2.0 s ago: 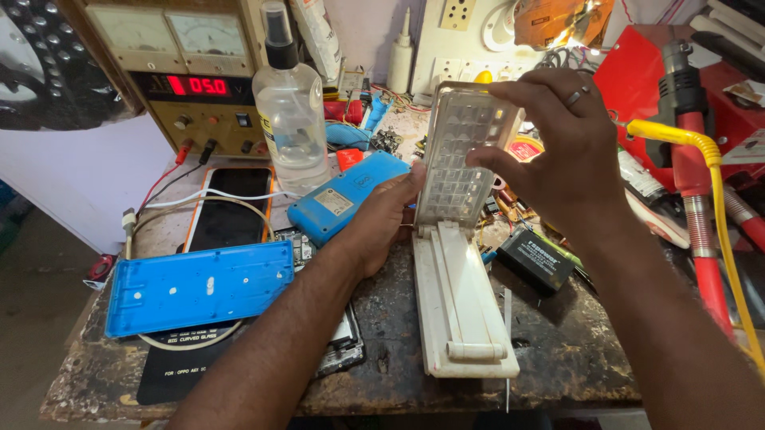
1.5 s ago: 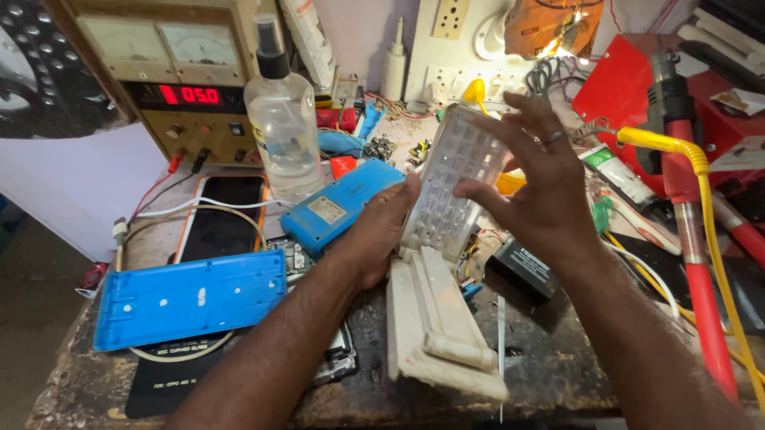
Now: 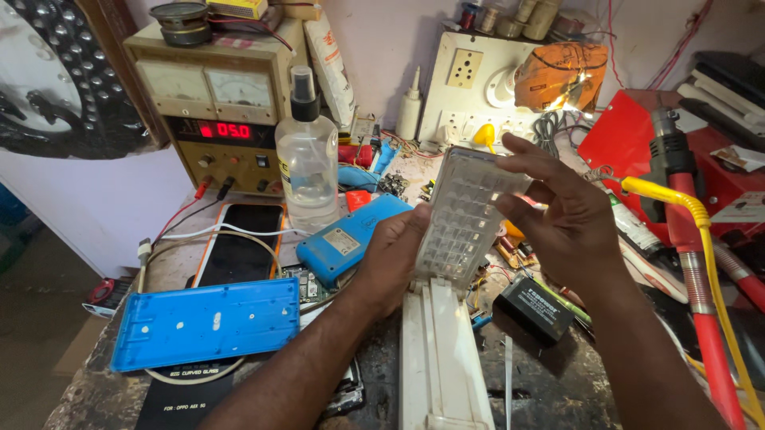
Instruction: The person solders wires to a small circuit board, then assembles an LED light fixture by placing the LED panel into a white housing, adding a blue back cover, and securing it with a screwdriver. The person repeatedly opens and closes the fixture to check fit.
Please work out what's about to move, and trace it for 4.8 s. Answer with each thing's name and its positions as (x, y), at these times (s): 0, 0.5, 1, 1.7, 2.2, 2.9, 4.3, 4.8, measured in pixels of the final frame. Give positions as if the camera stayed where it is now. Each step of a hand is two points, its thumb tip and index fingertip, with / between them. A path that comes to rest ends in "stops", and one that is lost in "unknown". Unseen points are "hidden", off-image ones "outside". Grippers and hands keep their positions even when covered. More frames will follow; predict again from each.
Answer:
white folding LED lamp with LED panel: (440, 287) (440, 279) (437, 280) (433, 279) (437, 279) (434, 273) (426, 257) (423, 254)
left hand: (423, 208)/(459, 222) (425, 211)/(457, 221) (420, 208)/(454, 226) (414, 202)/(447, 215) (425, 211)/(444, 208) (429, 210)/(436, 187) (433, 186)/(442, 160) (432, 185)/(441, 154)
right hand: (501, 205)/(503, 165) (535, 191)/(528, 159) (512, 200)/(508, 162) (509, 185)/(487, 184) (502, 174)/(494, 156) (485, 183)/(476, 161) (506, 167)/(497, 142) (484, 137)/(463, 144)

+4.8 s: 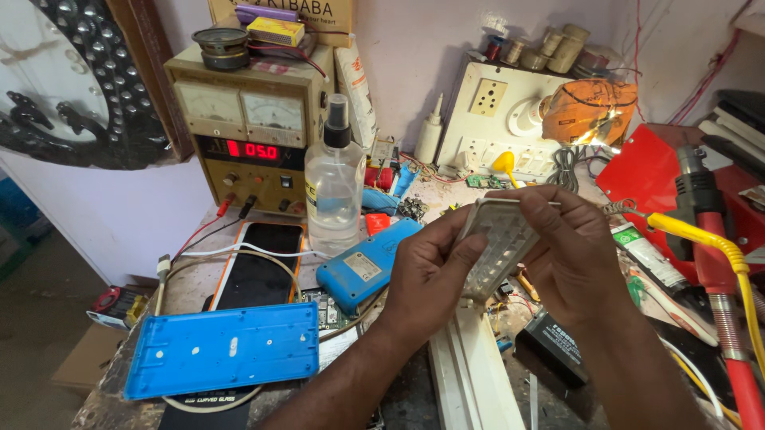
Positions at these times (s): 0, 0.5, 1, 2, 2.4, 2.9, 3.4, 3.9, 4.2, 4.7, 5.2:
white folding LED lamp with LED panel: (471, 311) (470, 308) (470, 312) (466, 295) (464, 299) (466, 303) (477, 298) (463, 316) (439, 336) (444, 328) (443, 314)
left hand: (482, 241)/(489, 208) (476, 232)/(486, 203) (477, 221)/(486, 208) (456, 255)/(458, 244) (455, 260)/(461, 245) (457, 263)/(463, 243) (494, 313)/(444, 257) (468, 389)/(475, 321) (453, 414)/(379, 302) (429, 380)/(394, 300) (431, 367)/(393, 279)
right hand: (539, 199)/(514, 202) (539, 202)/(510, 192) (525, 216)/(511, 199) (489, 273)/(480, 245) (485, 282)/(482, 270) (491, 255)/(488, 237) (505, 264)/(509, 233) (493, 324)/(492, 286) (468, 367)/(471, 317) (516, 291)/(503, 267) (488, 322)/(466, 273)

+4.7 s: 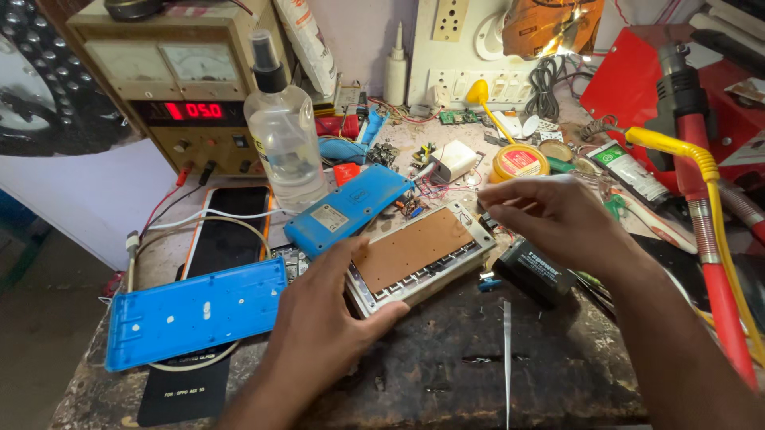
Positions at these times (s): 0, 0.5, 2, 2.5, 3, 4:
white folding LED lamp with LED panel: (416, 258) (418, 247) (414, 239) (421, 238) (433, 233) (430, 235)
left hand: (405, 307)/(365, 238) (408, 297)/(364, 219) (396, 290)/(364, 263) (396, 283)/(385, 249) (435, 280)/(423, 234) (431, 280)/(421, 238)
right hand: (491, 216)/(478, 195) (464, 249)/(441, 206) (462, 246)/(442, 223) (463, 219)/(452, 208) (494, 197)/(478, 190) (470, 226)/(463, 211)

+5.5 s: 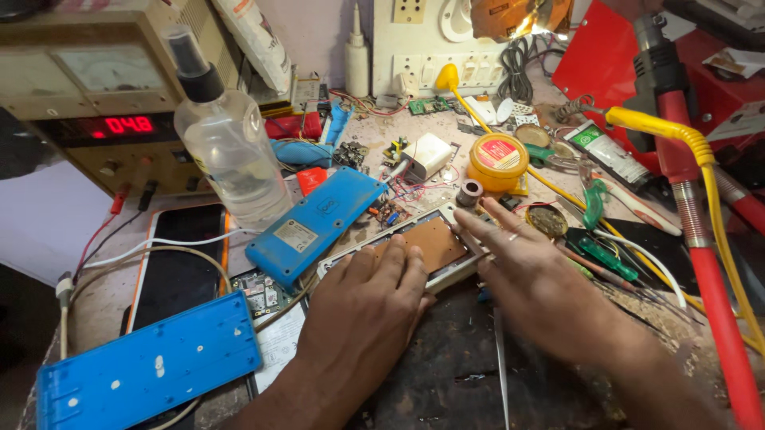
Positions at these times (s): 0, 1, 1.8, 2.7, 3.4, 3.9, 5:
white folding LED lamp with LED panel: (421, 251) (391, 262) (388, 276) stops
blue back cover with cream stripe: (149, 369) (149, 369) (137, 353) (448, 185) (440, 198) (444, 182) (593, 105)
left hand: (428, 301)/(412, 253) (405, 292)/(398, 262) (439, 324)/(415, 281) (336, 199)/(318, 195) (361, 216)/(347, 158) (361, 215)/(348, 161) (273, 166)/(316, 158)
right hand: (490, 269)/(466, 213) (374, 201)/(359, 177) (247, 342)/(173, 273) (507, 234)/(552, 111) (520, 230)/(570, 104) (509, 225)/(539, 107) (588, 189)/(558, 55)

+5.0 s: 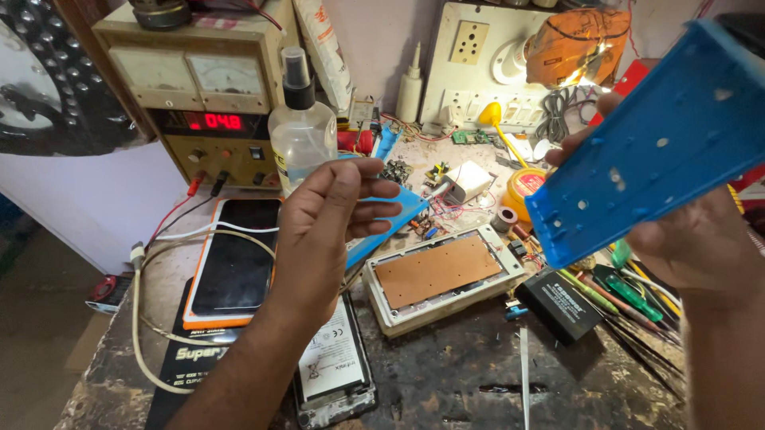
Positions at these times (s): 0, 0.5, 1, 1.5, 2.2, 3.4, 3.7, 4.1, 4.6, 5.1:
blue back cover with cream stripe: (646, 149) (614, 178) (616, 151) (572, 176) (459, 238) (435, 261) (448, 252) (455, 257) (461, 261) (465, 262)
left hand: (347, 171)/(379, 170) (352, 171)/(379, 171) (361, 177)/(386, 178) (361, 182)/(386, 182) (351, 169)/(371, 188) (411, 229)/(395, 225) (434, 304)/(413, 225) (437, 316)/(419, 229) (448, 311)/(425, 228) (450, 322)/(417, 204)
right hand: (633, 223)/(611, 105) (616, 244)/(589, 144) (703, 153)/(593, 145) (647, 158)/(538, 160) (483, 285)/(472, 150) (460, 304)/(432, 176) (512, 296)/(472, 178) (523, 277)/(483, 193) (527, 283)/(485, 205) (523, 274)/(478, 213)

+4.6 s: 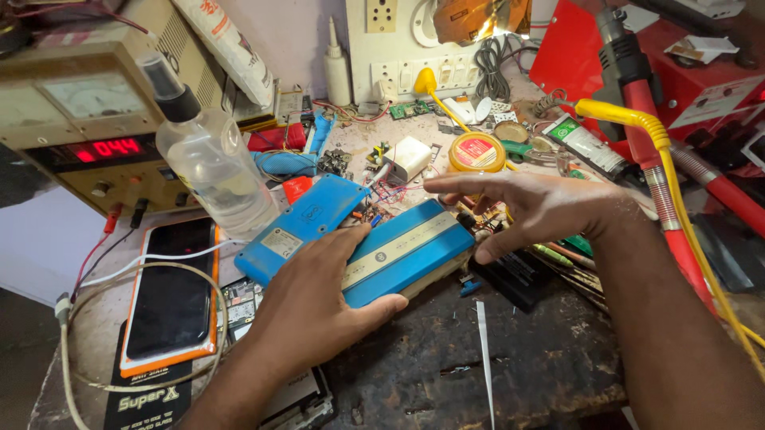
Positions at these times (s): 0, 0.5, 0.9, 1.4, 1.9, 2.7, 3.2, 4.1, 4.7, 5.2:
blue back cover with cream stripe: (403, 251) (405, 252) (405, 252) (354, 157) (398, 206) (395, 238) (387, 256) (391, 254) (399, 250) (402, 244)
left hand: (400, 305)/(365, 222) (402, 315)/(352, 199) (405, 316)/(357, 199) (344, 251)/(337, 172) (330, 226)/(347, 196) (261, 177)/(290, 179) (358, 254)/(346, 227) (377, 332)/(349, 200) (367, 327)/(316, 213) (351, 326)/(304, 208)
right hand: (477, 258)/(424, 185) (467, 253)/(417, 196) (472, 267)/(415, 181) (501, 168)/(451, 88) (439, 278)/(468, 301) (423, 274)/(376, 188) (418, 301)/(371, 212) (470, 270)/(419, 178) (480, 263)/(426, 180) (477, 255)/(427, 175)

